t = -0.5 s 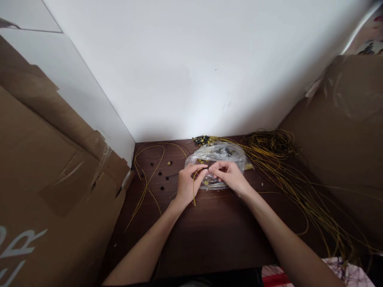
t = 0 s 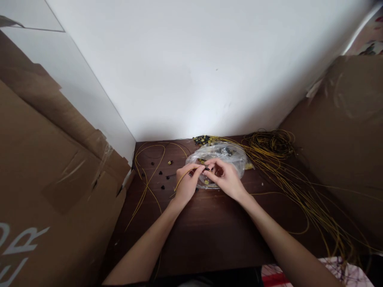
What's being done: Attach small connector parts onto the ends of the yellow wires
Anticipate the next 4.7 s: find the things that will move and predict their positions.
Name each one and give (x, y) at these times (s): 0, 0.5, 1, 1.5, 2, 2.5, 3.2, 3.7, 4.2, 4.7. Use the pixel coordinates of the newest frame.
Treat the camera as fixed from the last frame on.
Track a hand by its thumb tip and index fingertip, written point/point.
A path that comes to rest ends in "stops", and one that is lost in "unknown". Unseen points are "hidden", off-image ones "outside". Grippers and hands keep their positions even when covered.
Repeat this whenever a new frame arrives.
thin yellow wire: (263, 193) (255, 189) (232, 207) (226, 199) (200, 173) (201, 172) (195, 168) (190, 166) (188, 173) (185, 165)
small black connector sleeve: (206, 168) (213, 163) (204, 168) (208, 165) (199, 174) (203, 172) (203, 168) (204, 167) (205, 170) (202, 167)
left hand: (202, 167)/(204, 171) (185, 156)/(187, 160) (201, 166)/(200, 181) (179, 152)/(184, 164) (199, 165)/(197, 180) (197, 162)/(198, 179) (195, 161)/(197, 174) (203, 169)/(205, 165) (204, 171)/(209, 170) (204, 170)/(207, 167)
right hand: (207, 171)/(206, 165) (215, 164)/(213, 164) (204, 171)/(202, 169) (209, 167)/(206, 167) (201, 176)/(201, 177) (205, 173)/(204, 173) (207, 170)/(206, 172) (208, 167)/(207, 171) (207, 169)/(208, 174) (207, 169)/(208, 173)

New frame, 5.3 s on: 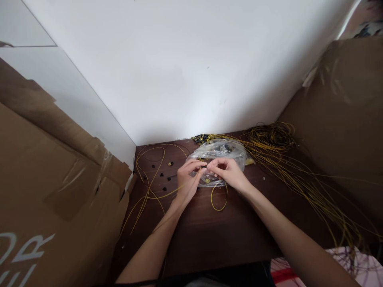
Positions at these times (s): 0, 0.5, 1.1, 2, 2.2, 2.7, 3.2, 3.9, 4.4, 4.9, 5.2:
thin yellow wire: (180, 188) (172, 209) (178, 224) (183, 235) (181, 238) (173, 251) (162, 237) (191, 249) (198, 246) (190, 248) (184, 250)
small black connector sleeve: (204, 167) (202, 165) (202, 166) (204, 168) (201, 165) (206, 168) (180, 155) (200, 164) (202, 164) (204, 166) (206, 165)
left hand: (205, 168)/(208, 165) (203, 168)/(205, 165) (203, 168)/(206, 165) (204, 169)/(207, 166) (203, 169)/(207, 165) (206, 170)/(210, 167) (180, 156)/(178, 152) (200, 167)/(203, 163) (203, 168)/(206, 164) stops
right hand: (207, 166)/(209, 171) (208, 166)/(210, 172) (208, 167)/(210, 171) (207, 168)/(210, 173) (208, 167)/(210, 173) (207, 169)/(210, 174) (220, 156)/(221, 161) (213, 172)/(205, 165) (207, 165)/(207, 168) (207, 167)/(208, 172) (206, 169)/(206, 167)

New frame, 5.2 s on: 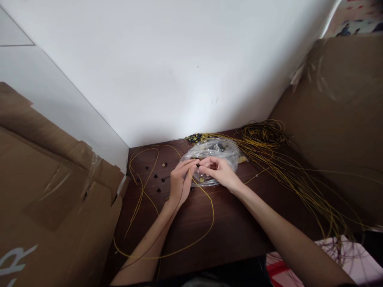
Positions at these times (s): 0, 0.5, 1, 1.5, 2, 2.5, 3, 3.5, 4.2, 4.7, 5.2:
thin yellow wire: (177, 252) (167, 254) (155, 246) (150, 158) (165, 156) (169, 157) (168, 157) (169, 165) (170, 165) (164, 165) (171, 172)
small black connector sleeve: (198, 165) (198, 166) (206, 161) (204, 162) (206, 159) (200, 167) (199, 166) (200, 165) (198, 168) (203, 163) (198, 166)
left hand: (196, 168)/(201, 163) (186, 162)/(192, 161) (163, 156)/(171, 156) (181, 158)/(190, 167) (188, 161)/(191, 167) (193, 163)/(197, 175) (191, 162)/(194, 173) (188, 161)/(193, 171) (192, 163)/(193, 173) (182, 160)/(186, 170) (197, 171)/(200, 164)
right hand: (198, 169)/(199, 168) (197, 168)/(197, 169) (206, 163)/(205, 163) (204, 165)/(202, 164) (206, 162)/(205, 163) (201, 169)/(198, 169) (200, 168)/(198, 168) (200, 168)/(198, 166) (200, 171)/(198, 170) (203, 167)/(201, 167) (199, 169)/(196, 169)

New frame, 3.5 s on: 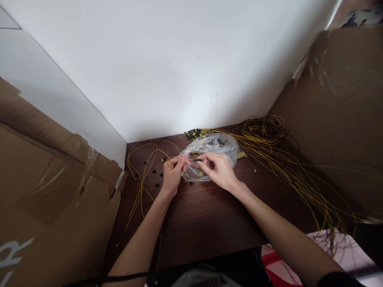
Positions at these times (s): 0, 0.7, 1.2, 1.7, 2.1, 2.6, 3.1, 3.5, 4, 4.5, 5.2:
thin yellow wire: (168, 159) (169, 159) (163, 160) (169, 167) (162, 162) (165, 163) (163, 165) (166, 168) (175, 172) (176, 171) (177, 170)
left hand: (187, 156)/(192, 166) (191, 158)/(192, 168) (181, 155)/(185, 165) (196, 166)/(199, 159) (192, 162)/(195, 160) (194, 165)/(196, 161) stops

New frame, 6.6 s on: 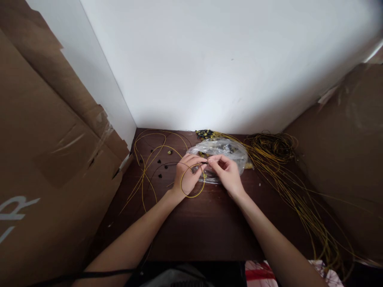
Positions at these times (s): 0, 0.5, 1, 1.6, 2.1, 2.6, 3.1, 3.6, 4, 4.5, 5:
thin yellow wire: (187, 166) (187, 166) (183, 164) (186, 165) (184, 164) (184, 162) (182, 159) (175, 154) (174, 154) (176, 154) (171, 158)
small black connector sleeve: (205, 163) (206, 164) (206, 163) (204, 164) (204, 163) (205, 161) (205, 161) (208, 162) (207, 161) (205, 161) (197, 154)
left hand: (206, 164)/(209, 163) (207, 165)/(210, 164) (207, 165)/(209, 162) (206, 165)/(209, 164) (205, 165)/(209, 164) (204, 163)/(207, 161) (204, 162)/(206, 160) (201, 158)/(202, 159) (200, 158)/(201, 159) (204, 161)/(204, 159) (195, 154)/(196, 154)
right hand: (210, 161)/(209, 162) (212, 161)/(211, 164) (210, 161)/(209, 164) (208, 162)/(208, 166) (208, 163)/(207, 165) (210, 160)/(208, 161) (207, 165)/(207, 162) (207, 164)/(208, 163) (208, 165)/(208, 161) (206, 165)/(206, 161) (202, 174)/(198, 173)

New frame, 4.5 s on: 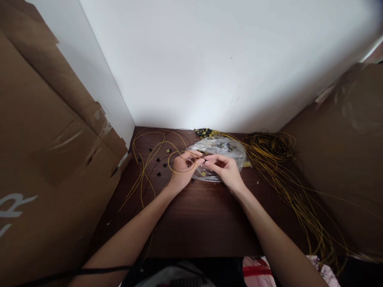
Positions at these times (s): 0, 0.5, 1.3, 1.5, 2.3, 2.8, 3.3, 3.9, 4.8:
thin yellow wire: (175, 152) (170, 156) (166, 153) (168, 154) (176, 157) stops
small black connector sleeve: (204, 159) (196, 152) (193, 153) (192, 153) (202, 160) stops
small yellow connector cap: (203, 173) (203, 173) (202, 173) (202, 173) (206, 162) (206, 161) (210, 157) (207, 161) (206, 158)
left hand: (203, 160)/(203, 157) (194, 152)/(195, 152) (195, 156)/(194, 150) (196, 155)/(196, 152) (203, 163)/(204, 158) stops
right hand: (205, 163)/(204, 160) (201, 173)/(197, 171) (205, 174)/(200, 172) (205, 173)/(200, 174) (206, 163)/(205, 159) (206, 164)/(204, 160) (210, 159)/(211, 157) (206, 162)/(208, 160) (207, 161)/(209, 156)

